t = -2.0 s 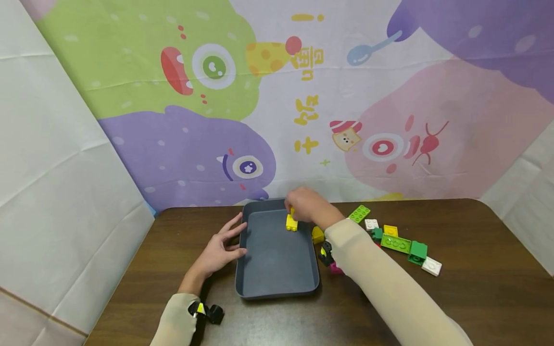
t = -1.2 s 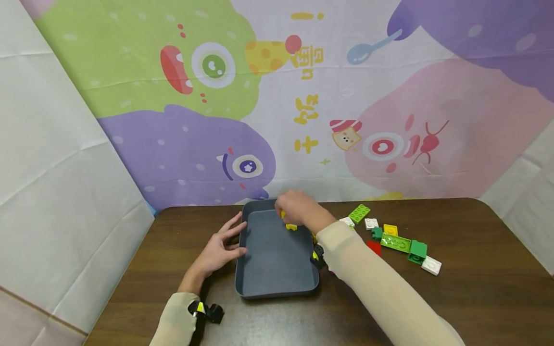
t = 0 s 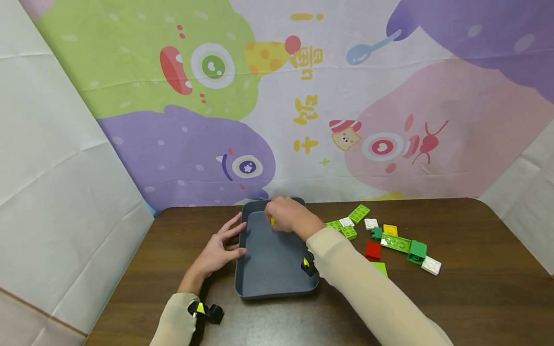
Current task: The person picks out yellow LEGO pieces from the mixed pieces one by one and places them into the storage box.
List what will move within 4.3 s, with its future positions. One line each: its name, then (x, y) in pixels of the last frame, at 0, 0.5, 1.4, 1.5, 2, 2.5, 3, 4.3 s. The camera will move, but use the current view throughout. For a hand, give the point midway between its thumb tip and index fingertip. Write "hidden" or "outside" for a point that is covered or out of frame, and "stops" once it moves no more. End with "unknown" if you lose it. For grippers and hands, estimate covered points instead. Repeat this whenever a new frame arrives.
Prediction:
yellow LEGO brick: (274, 221) (272, 227) (273, 233) stops
right hand: (270, 223) (268, 230) (270, 237) (270, 237) (270, 238) (269, 237) (270, 238) (269, 232)

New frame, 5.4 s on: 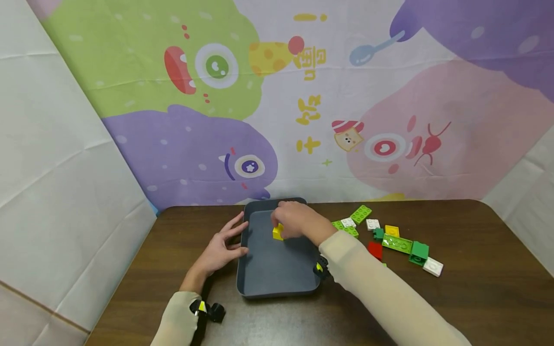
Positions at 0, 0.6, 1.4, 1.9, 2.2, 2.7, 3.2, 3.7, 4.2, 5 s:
right hand: (276, 229) (279, 233) (298, 232) (307, 230) (311, 228) (312, 230) (311, 233) (312, 234) (312, 236) (317, 244)

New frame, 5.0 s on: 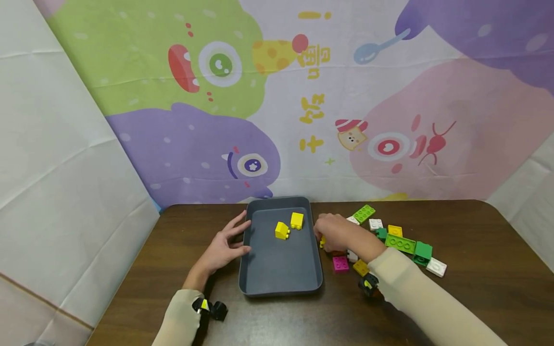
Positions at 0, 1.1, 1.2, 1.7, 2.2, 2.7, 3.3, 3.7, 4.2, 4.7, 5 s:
yellow LEGO brick: (322, 241) (323, 243) (323, 243) (323, 241) (324, 238) (324, 233) (325, 227) (325, 224) (321, 223) (315, 226) (311, 228)
right hand: (319, 243) (317, 244) (317, 244) (317, 243) (319, 241) (319, 236) (320, 230) (319, 227) (316, 226) (311, 228) (307, 230)

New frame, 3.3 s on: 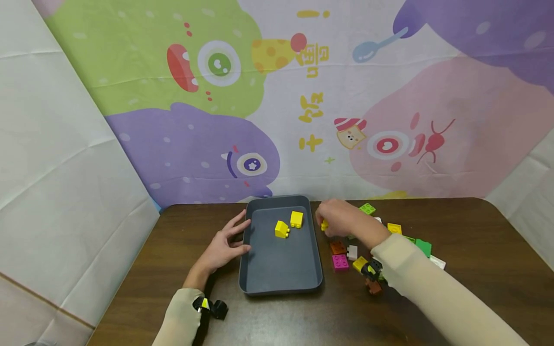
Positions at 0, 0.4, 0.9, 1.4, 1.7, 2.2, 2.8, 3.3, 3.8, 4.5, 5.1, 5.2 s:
yellow LEGO brick: (325, 226) (324, 222) (320, 222) (314, 224) (311, 227) (304, 230) (295, 234) (294, 235) (297, 244) (296, 251) stops
right hand: (319, 228) (319, 225) (316, 225) (311, 226) (307, 229) (300, 232) (293, 235) (292, 237) (294, 244) (294, 252) stops

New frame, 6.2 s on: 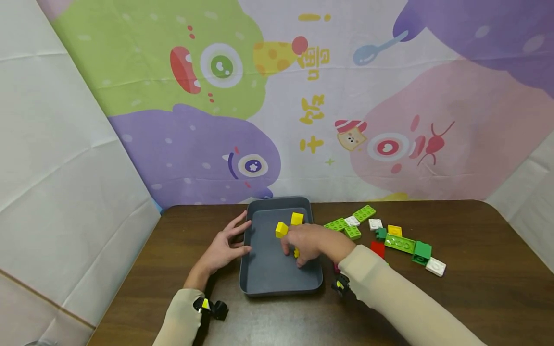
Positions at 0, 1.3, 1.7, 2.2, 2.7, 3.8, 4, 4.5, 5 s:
right hand: (291, 257) (292, 242) (294, 242) (299, 244) (309, 250) (343, 248) (346, 248) (349, 246) (350, 257)

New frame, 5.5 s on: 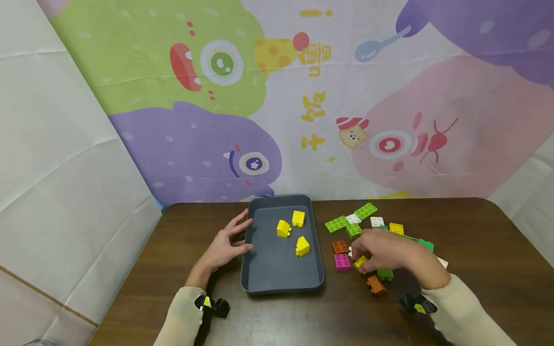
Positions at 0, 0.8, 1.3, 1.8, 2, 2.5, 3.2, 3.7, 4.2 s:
yellow LEGO brick: (362, 263) (360, 263) (360, 265) (360, 265) (360, 264) (361, 256) (358, 243) (355, 235) (353, 232)
right hand: (350, 264) (349, 268) (351, 270) (351, 269) (351, 268) (348, 262) (343, 248) (339, 239) (336, 235)

